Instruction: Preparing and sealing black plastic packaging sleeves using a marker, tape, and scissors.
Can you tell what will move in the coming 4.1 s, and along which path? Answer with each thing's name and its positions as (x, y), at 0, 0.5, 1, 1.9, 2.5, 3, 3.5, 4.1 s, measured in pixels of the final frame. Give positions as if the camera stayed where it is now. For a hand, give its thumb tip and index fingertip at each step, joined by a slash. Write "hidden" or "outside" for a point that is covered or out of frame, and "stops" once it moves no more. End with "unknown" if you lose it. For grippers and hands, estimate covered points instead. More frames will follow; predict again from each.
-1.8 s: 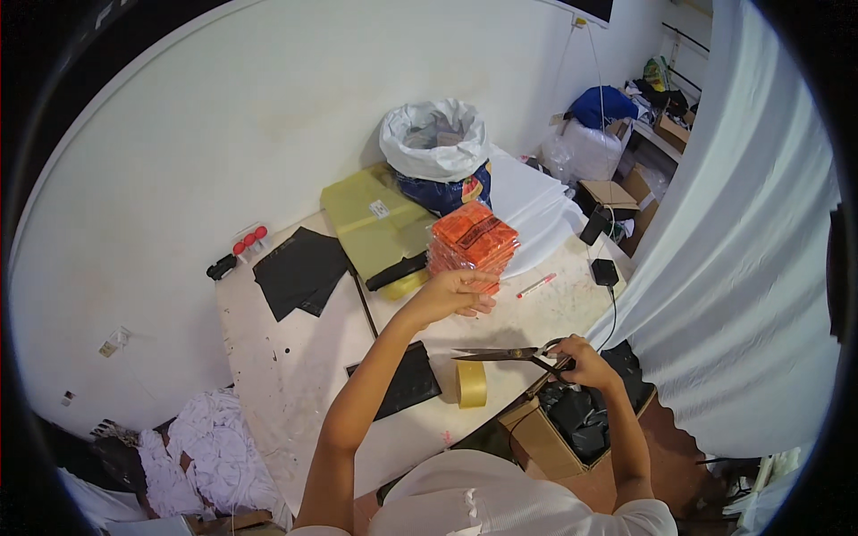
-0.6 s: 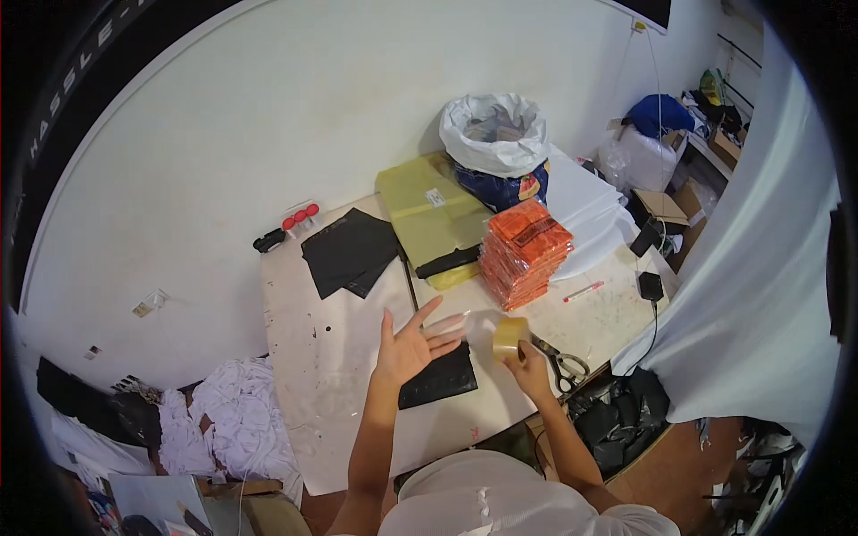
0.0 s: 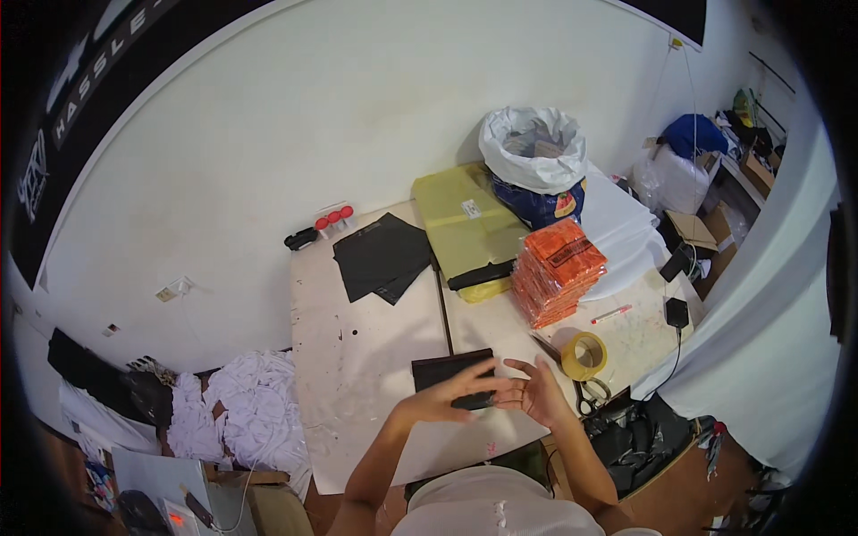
black plastic sleeve: (453, 375) (453, 375) (453, 375) (453, 375) (453, 375) (453, 375) (458, 387) (503, 394)
strip of clear tape: (507, 381) (492, 392) (460, 379) (444, 370) (446, 376) hidden hidden hidden
left hand: (472, 419)/(493, 358) (470, 440)/(485, 419) (434, 398)/(437, 386) (415, 371)/(404, 364) (428, 385)/(423, 370) (430, 394)/(413, 373) (444, 394)/(427, 384) (451, 395)/(464, 398)
right hand: (533, 362)/(507, 363) (507, 390)/(502, 366) (492, 360)/(492, 354) (474, 365)/(484, 335) (465, 374)/(472, 353) (512, 385)/(522, 371) (478, 404)/(478, 387) (522, 411)/(523, 401)

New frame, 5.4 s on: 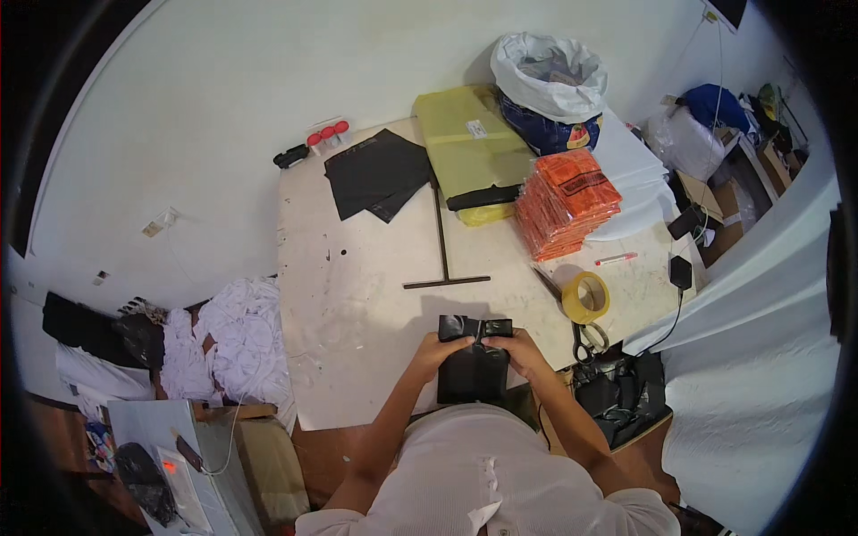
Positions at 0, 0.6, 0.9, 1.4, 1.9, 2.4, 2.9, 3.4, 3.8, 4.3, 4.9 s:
black plastic sleeve: (473, 359) (472, 363) (472, 366) (471, 373) (468, 373) (466, 378) (466, 377) (471, 377) (470, 375) (471, 377) (462, 354)
left hand: (469, 340)/(470, 338) (448, 345)/(452, 349) (444, 344)/(448, 347) (434, 352)/(445, 350) (444, 324)/(449, 337) (478, 350)/(469, 354) (477, 353)/(466, 358) (455, 342)/(459, 345) (443, 349)/(445, 349) (444, 353)/(451, 345) (433, 335)/(435, 323)
right hand: (487, 341)/(484, 335) (501, 342)/(496, 343) (503, 344)/(497, 343) (511, 351)/(496, 342) (508, 352)/(498, 355) (504, 357)/(498, 362) (492, 335)/(484, 343) (496, 352)/(490, 356) (495, 355)/(490, 355) (502, 353)/(494, 353) (491, 327)/(492, 326)

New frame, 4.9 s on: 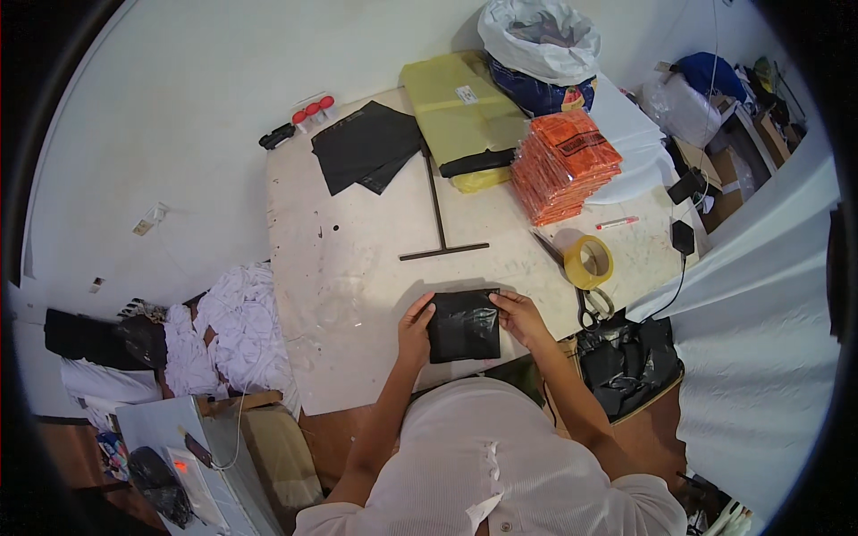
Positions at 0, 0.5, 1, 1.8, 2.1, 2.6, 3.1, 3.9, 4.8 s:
roll of yellowish clear tape: (587, 261) (587, 261) (587, 261) (587, 261) (587, 261) (587, 261) (587, 262) (519, 266) (558, 308)
black plastic sleeve: (464, 326) (459, 311) (441, 310) stops
left hand: (433, 307)/(434, 295) (443, 295)/(441, 276) (470, 311)/(462, 285) (476, 313)/(466, 294) (478, 315)/(469, 293) (466, 319)/(463, 294) (461, 320)/(457, 295) (497, 292)/(499, 265) (521, 349)/(528, 326)
right hand: (492, 296)/(493, 295) (478, 284)/(481, 281) (480, 263)/(480, 256) (447, 272)/(459, 275) (445, 271)/(457, 274) (498, 248)/(497, 257) (577, 288)/(586, 272) (548, 305)/(531, 271) (551, 326)/(556, 335)

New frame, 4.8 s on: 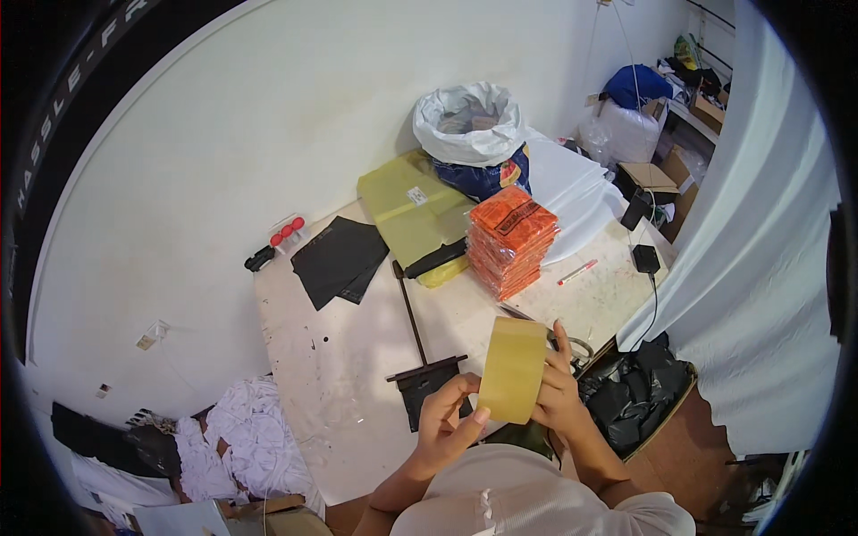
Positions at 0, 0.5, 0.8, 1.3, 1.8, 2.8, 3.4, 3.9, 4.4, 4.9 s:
roll of yellowish clear tape: (512, 370) (503, 367) (505, 373) (509, 368) (518, 360) (513, 363) (509, 364) (513, 366) (531, 365) (523, 379)
left hand: (484, 410)/(487, 391) (492, 413)/(492, 396) (489, 416)/(487, 407) (493, 413)/(491, 402) (502, 401)/(504, 394) (482, 389)/(486, 392) (489, 391)/(489, 391) (488, 396)/(483, 402) (489, 413)/(478, 385) (495, 420)/(511, 408)
right hand: (518, 386)/(523, 392) (507, 421)/(503, 386) (509, 425)/(503, 395) (507, 426)/(506, 395) (512, 416)/(513, 385) (498, 417)/(498, 389) (500, 415)/(500, 391) (500, 421)/(495, 401) (525, 425)/(524, 390) (516, 438)/(517, 403)

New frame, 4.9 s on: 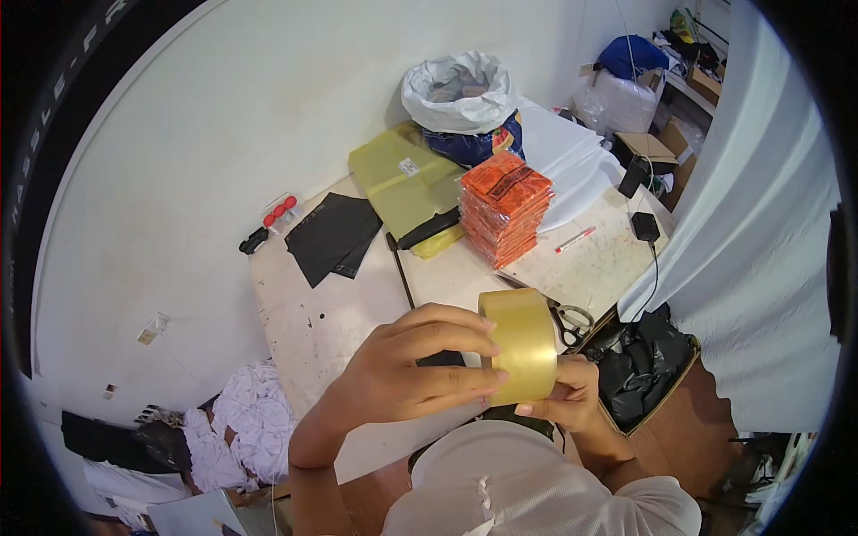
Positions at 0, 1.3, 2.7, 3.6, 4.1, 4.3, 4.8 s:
roll of yellowish clear tape: (517, 346) (496, 344) (508, 301) (516, 324) (485, 342) (478, 348) (487, 358)
left hand: (489, 390)/(504, 376) (461, 364)/(467, 353) (460, 317)/(470, 298) (491, 342)/(502, 308) (472, 336)/(468, 328) (465, 302)/(455, 293) (437, 226)/(441, 220)
right hand: (514, 410)/(513, 372) (497, 406)/(488, 367) (512, 354)/(510, 312) (523, 380)/(517, 340) (510, 395)/(498, 363) (506, 396)/(496, 380) (497, 391)/(496, 374)

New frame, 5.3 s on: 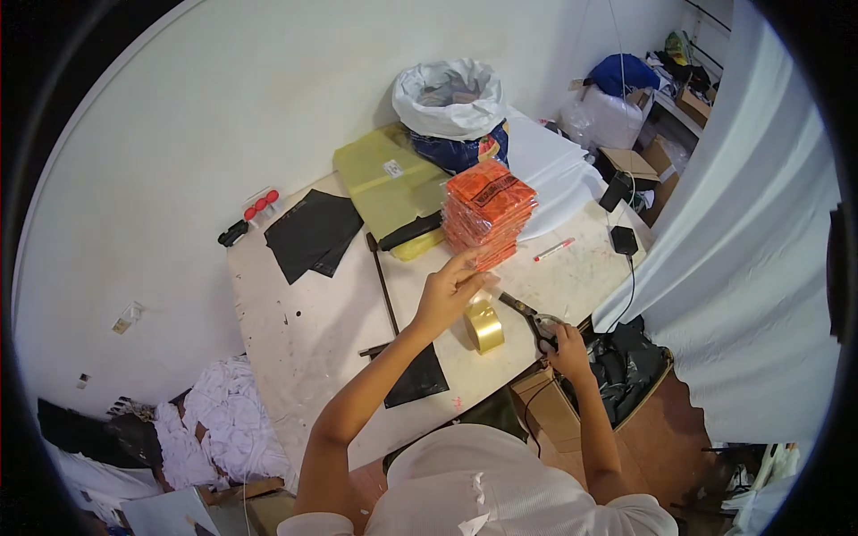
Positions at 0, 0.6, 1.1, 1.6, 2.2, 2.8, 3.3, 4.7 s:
large metal scissors: (534, 318) (567, 316) (565, 321) (546, 320) (541, 315) (549, 316) (540, 308) (540, 308)
roll of yellowish clear tape: (483, 326) (472, 328) (459, 327) stops
strip of clear tape: (484, 289) (481, 289) (475, 295) (475, 291) (476, 289) (454, 286) (459, 324) (405, 355)
left hand: (483, 278)/(482, 248) (489, 260)/(499, 247) (495, 253)/(507, 245) (500, 250)/(511, 243) (500, 248)/(512, 242) (423, 243)/(453, 242) (416, 304)/(452, 301) (378, 358)/(368, 353)
right hand: (550, 346)/(552, 328) (587, 354)/(598, 324) (595, 356)/(598, 324) (579, 356)/(584, 325) (572, 348)/(575, 325) (564, 342)/(569, 322) (497, 314)/(474, 323) (432, 348)/(439, 343)

